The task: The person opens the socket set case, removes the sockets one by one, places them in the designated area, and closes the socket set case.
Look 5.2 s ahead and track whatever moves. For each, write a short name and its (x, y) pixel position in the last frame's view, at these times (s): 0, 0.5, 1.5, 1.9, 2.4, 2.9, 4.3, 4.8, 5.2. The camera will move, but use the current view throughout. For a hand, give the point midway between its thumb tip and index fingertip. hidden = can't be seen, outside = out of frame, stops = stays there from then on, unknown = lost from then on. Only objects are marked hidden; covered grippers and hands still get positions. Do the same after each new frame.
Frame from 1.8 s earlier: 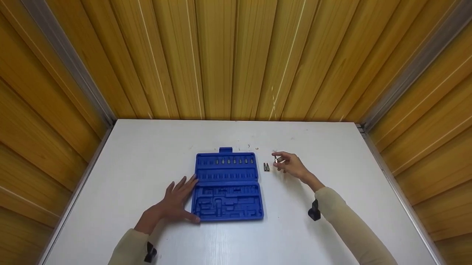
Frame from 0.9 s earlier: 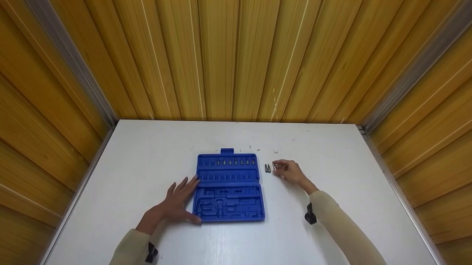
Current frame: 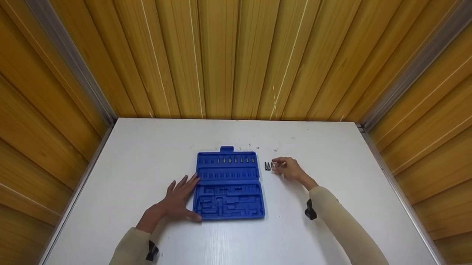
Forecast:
small metal bit socket: (218, 160) (218, 160) hidden hidden (218, 160) (222, 157) (273, 154) (279, 161) (280, 166)
right hand: (277, 167) (258, 161) (223, 160) (221, 161) (220, 163) (222, 160) (274, 156) (281, 163) (284, 169)

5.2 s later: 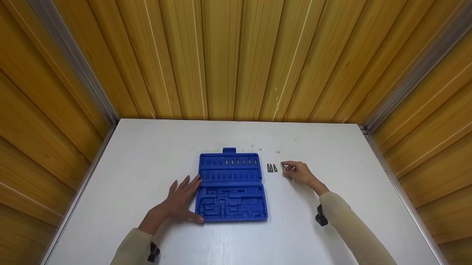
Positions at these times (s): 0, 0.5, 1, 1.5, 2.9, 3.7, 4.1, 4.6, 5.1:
small metal bit socket: (226, 162) (226, 162) (226, 162) (226, 162) hidden (227, 160) (229, 159) (228, 158) (240, 159)
right hand: (287, 170) (285, 170) (281, 170) (281, 170) (229, 161) (230, 161) (229, 162) (230, 163) (244, 160)

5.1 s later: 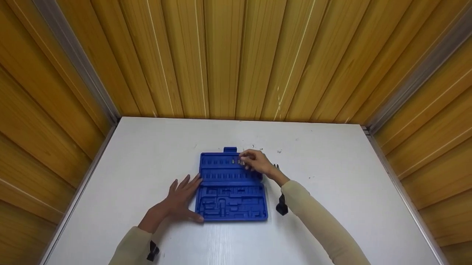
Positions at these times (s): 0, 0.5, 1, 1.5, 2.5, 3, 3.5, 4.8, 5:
small metal bit socket: (240, 158) (259, 158) (271, 159) (283, 161) (284, 168) stops
right hand: (245, 160) (259, 162) (274, 164) (285, 164) (288, 171) (283, 170) (285, 169) (248, 164) (242, 163)

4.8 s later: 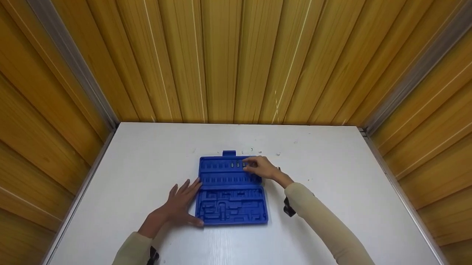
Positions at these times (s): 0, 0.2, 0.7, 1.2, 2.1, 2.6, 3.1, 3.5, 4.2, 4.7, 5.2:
small metal bit socket: (232, 165) (232, 165) (233, 163) (233, 163) (235, 161) (239, 159) (248, 163) (260, 164) (281, 164) (289, 166) (285, 171)
right hand: (247, 168) (241, 166) (236, 163) (235, 165) (237, 168) (241, 166) (252, 166) (262, 168) (284, 168) (291, 168) (288, 174)

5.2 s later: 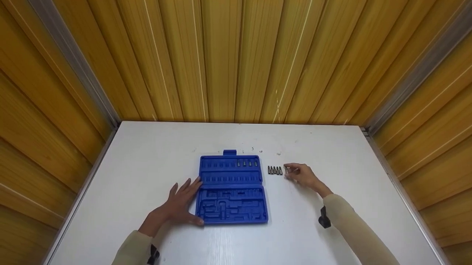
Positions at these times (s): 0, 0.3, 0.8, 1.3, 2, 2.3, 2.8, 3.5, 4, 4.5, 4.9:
small metal bit socket: (239, 163) (239, 163) (239, 163) (239, 163) (239, 163) (240, 163) (240, 161) (239, 162) (247, 161) (258, 161) (268, 163)
right hand: (289, 173) (288, 173) (288, 173) (279, 167) (245, 163) (243, 163) (242, 164) (242, 168) (249, 166) (259, 165) (270, 167)

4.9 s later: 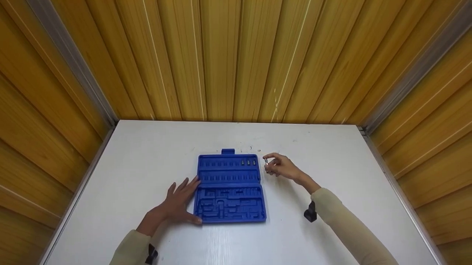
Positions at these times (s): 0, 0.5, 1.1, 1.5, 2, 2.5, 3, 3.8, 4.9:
small metal bit socket: (266, 161) (278, 163) (287, 165) (288, 169) stops
right hand: (269, 165) (280, 167) (290, 169) (291, 172) (288, 172) (291, 166) (266, 161) (246, 161) (245, 165)

